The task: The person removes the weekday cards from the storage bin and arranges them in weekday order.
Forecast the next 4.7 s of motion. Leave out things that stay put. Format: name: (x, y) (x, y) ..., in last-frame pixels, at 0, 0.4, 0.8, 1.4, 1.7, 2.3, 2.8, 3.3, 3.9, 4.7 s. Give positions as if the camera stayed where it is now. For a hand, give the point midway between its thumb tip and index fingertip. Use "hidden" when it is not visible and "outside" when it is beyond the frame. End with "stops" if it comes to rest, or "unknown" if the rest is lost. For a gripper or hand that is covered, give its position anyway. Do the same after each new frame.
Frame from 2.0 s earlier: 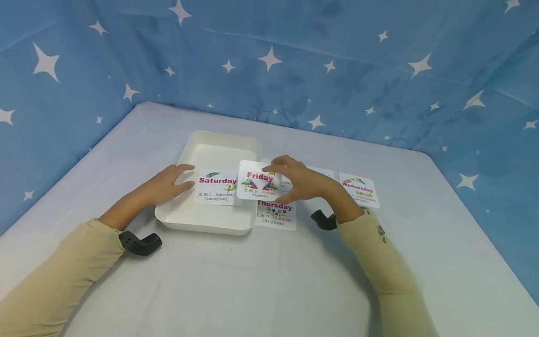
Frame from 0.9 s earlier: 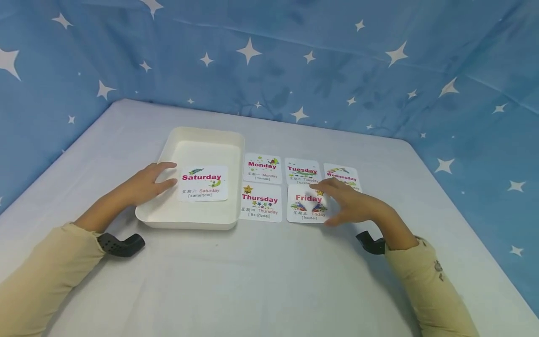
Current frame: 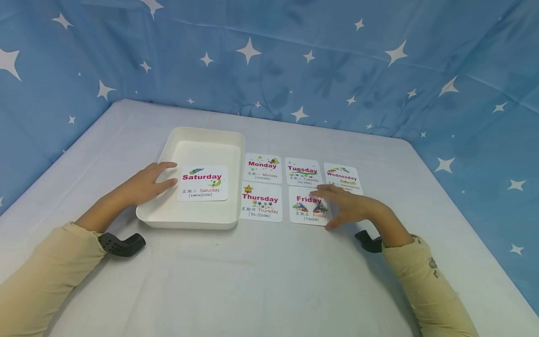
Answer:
Saturday flashcard: (203, 183) (203, 183) (203, 183) (203, 183) (203, 183) (201, 182) (214, 168) (240, 161) (312, 173) (355, 205)
right hand: (323, 212) (323, 213) (316, 205) (252, 173) (210, 175) (205, 184) (223, 171) (251, 167) (323, 184) (369, 215)

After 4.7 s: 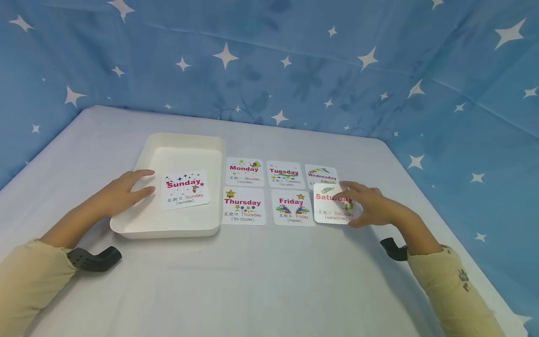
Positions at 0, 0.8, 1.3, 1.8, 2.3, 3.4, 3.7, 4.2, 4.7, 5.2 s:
right hand: (348, 213) (345, 219) (345, 220) (344, 220) (342, 220) (206, 165) unknown

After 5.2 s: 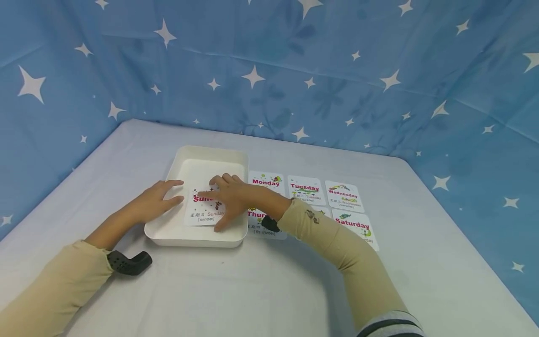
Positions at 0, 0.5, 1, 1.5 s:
Sunday flashcard: (207, 205) (231, 189) (291, 230) (312, 265)
right hand: (208, 212) (236, 199) (293, 241) (314, 275)

